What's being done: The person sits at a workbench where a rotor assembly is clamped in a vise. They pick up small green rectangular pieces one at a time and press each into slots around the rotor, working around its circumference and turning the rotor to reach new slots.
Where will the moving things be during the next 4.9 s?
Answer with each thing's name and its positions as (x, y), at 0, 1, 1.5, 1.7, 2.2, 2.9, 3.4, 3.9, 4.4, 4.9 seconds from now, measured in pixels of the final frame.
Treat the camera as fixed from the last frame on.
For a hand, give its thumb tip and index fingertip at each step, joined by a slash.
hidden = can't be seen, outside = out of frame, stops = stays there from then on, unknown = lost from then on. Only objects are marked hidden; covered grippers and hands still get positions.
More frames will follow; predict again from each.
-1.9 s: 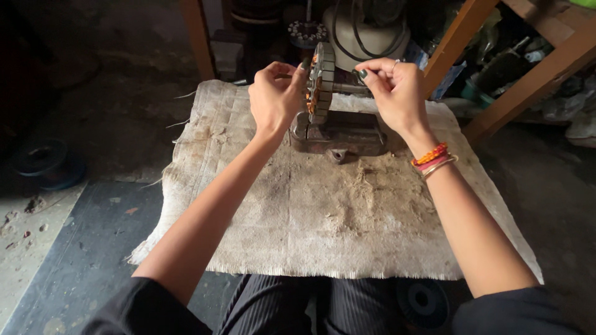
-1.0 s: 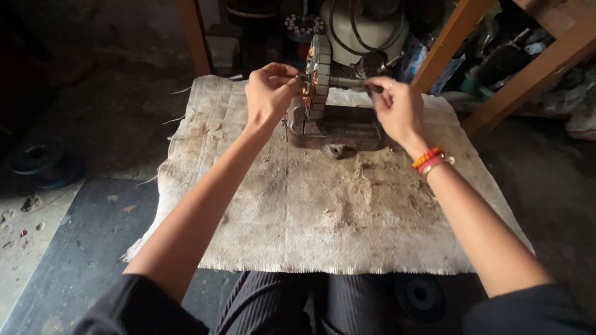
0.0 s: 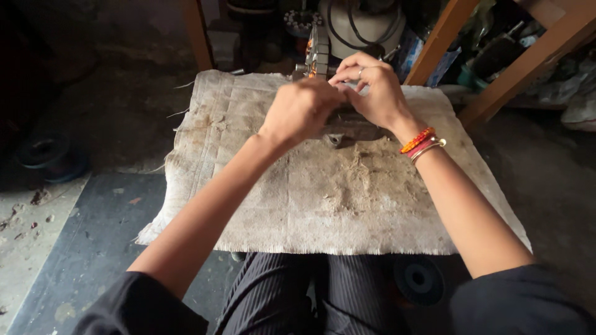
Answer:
left hand: (333, 102)/(341, 96) (287, 54)/(298, 51) (299, 71)/(308, 72) (298, 92)/(308, 93) (291, 86)/(299, 83) (325, 135)/(335, 133) (347, 150)/(356, 134) (324, 117)/(308, 60) (325, 103)/(328, 88) (306, 85)/(311, 73)
right hand: (341, 88)/(330, 80) (336, 68)/(333, 66) (344, 77)/(338, 75) (343, 91)/(339, 88) (338, 84)/(337, 85) (345, 87)/(339, 89) (345, 87)/(337, 82) (357, 87)/(346, 79) (338, 108)/(332, 99) (338, 109)/(328, 106)

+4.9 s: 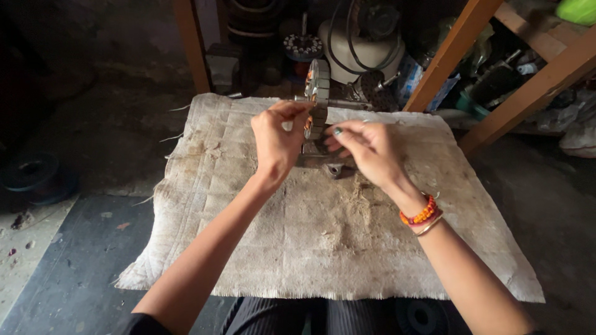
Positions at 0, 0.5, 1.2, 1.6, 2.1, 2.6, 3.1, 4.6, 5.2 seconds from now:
left hand: (305, 111)/(310, 99) (299, 108)/(302, 97) (298, 91)/(300, 90) (299, 97)/(300, 95) (299, 103)/(294, 92) (332, 122)/(319, 93) (316, 111)/(308, 99) (298, 107)/(297, 95) (323, 110)/(308, 91)
right hand: (337, 136)/(327, 131) (325, 153)/(307, 144) (343, 85)/(338, 79) (342, 82)/(337, 76) (357, 118)/(347, 110) (343, 131)/(335, 124) (339, 122)/(330, 112) (343, 118)/(335, 110) (326, 110)/(322, 105)

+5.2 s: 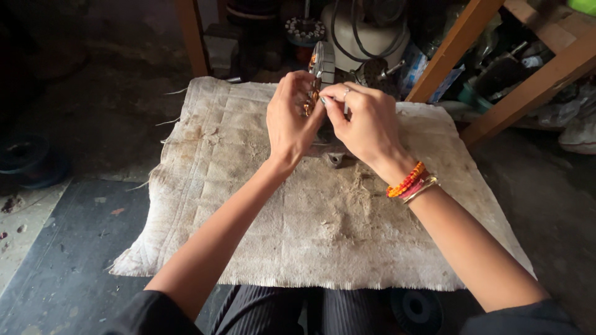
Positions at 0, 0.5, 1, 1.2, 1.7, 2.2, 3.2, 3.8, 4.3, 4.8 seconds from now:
left hand: (324, 98)/(310, 78) (305, 76)/(302, 79) (303, 90)/(304, 81) (304, 108)/(303, 85) (320, 94)/(309, 71) (310, 79)/(306, 78) (309, 108)/(307, 81) (309, 83)/(306, 76) (305, 79)/(300, 76) (294, 89)/(296, 80)
right hand: (327, 98)/(324, 92) (347, 70)/(340, 63) (348, 110)/(338, 105) (347, 118)/(335, 112) (330, 111)/(322, 101) (348, 69)/(340, 60) (338, 109)/(331, 101) (329, 86)/(320, 83) (348, 70)/(342, 66) (360, 107)/(348, 101)

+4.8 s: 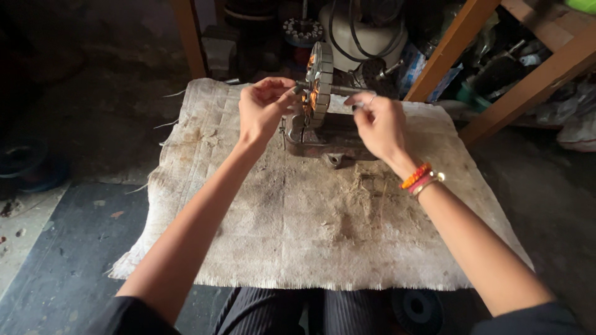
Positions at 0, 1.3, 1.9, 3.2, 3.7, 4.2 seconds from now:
left hand: (292, 89)/(294, 81) (307, 82)/(307, 83) (296, 103)/(297, 103) (326, 178)/(317, 175) (325, 183)/(321, 182) (317, 166)/(318, 160)
right hand: (358, 107)/(347, 102) (340, 70)/(336, 64) (347, 115)/(340, 112) (320, 163)/(317, 135) (332, 157)/(335, 135) (333, 163)/(325, 142)

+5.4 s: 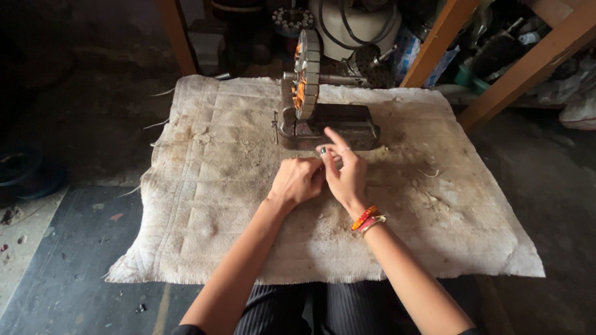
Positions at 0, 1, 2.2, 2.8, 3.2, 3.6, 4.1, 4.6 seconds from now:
right hand: (326, 150)/(327, 131) (321, 101)/(334, 65) (290, 101)/(306, 57) (308, 95)/(308, 63) (305, 93)/(312, 69) (309, 92)/(308, 68) (309, 93)/(310, 74) (313, 93)/(316, 67)

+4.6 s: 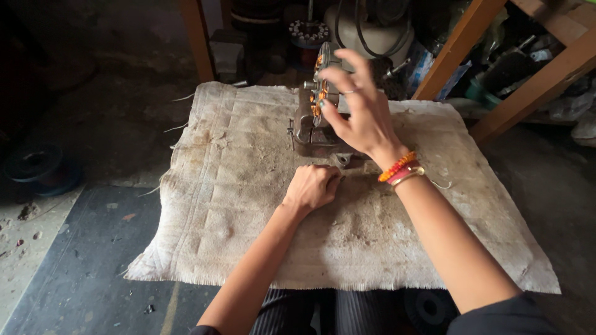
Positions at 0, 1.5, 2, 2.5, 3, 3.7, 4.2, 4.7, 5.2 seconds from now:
left hand: (338, 178)/(336, 178) (321, 124)/(313, 78) (310, 91)/(309, 88) (312, 83)/(310, 89) (307, 85)/(308, 83) (323, 100)/(313, 80) (305, 81)/(305, 81) (307, 95)/(305, 86) (331, 103)/(315, 79)
right hand: (328, 103)/(332, 78) (334, 97)/(330, 95) (342, 89)/(330, 81) (347, 73)/(344, 69) (349, 91)/(342, 85) (326, 93)/(324, 96) (347, 66)/(341, 61) (358, 111)/(349, 108) (344, 104)/(329, 100)

